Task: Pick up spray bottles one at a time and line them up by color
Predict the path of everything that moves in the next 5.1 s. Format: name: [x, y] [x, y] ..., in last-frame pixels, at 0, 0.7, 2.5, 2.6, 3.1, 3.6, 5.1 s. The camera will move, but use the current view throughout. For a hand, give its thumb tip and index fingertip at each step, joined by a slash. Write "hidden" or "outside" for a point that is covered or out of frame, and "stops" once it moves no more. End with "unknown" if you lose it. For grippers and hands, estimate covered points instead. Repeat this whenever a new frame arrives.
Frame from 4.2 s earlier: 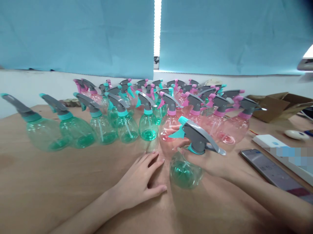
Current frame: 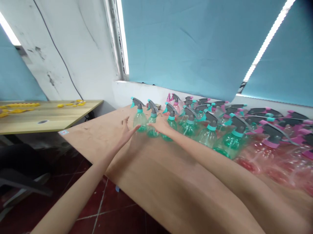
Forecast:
green spray bottle with grey and teal trigger: [154, 123] [203, 175] outside outside outside outside outside
left hand: [139, 125]/[130, 116] [203, 198]/[195, 161] [261, 224]/[256, 189] [262, 224]/[257, 188] [264, 224]/[260, 188] [263, 224]/[262, 189] [260, 221]/[257, 187]
right hand: [149, 122]/[152, 120] [201, 185]/[197, 157] [301, 180]/[282, 165] [300, 178]/[281, 160] [289, 178]/[280, 181] [289, 179]/[281, 178] [288, 176]/[274, 151]

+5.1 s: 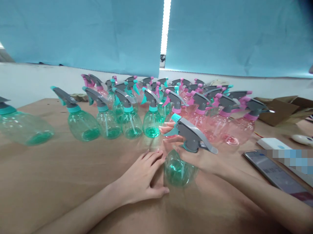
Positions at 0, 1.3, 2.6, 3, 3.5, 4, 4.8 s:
left hand: [168, 194]/[169, 161] [169, 190]/[169, 161] [164, 177]/[162, 154] [163, 174]/[161, 153] stops

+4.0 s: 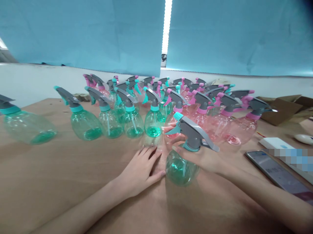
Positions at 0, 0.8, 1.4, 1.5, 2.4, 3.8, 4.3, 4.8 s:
right hand: [175, 149]/[168, 138] [175, 148]/[172, 148] [179, 150]/[173, 142] [178, 149]/[170, 134] [173, 144]/[169, 146] [181, 148]/[178, 142] [177, 145]/[168, 143] [176, 146]/[171, 141]

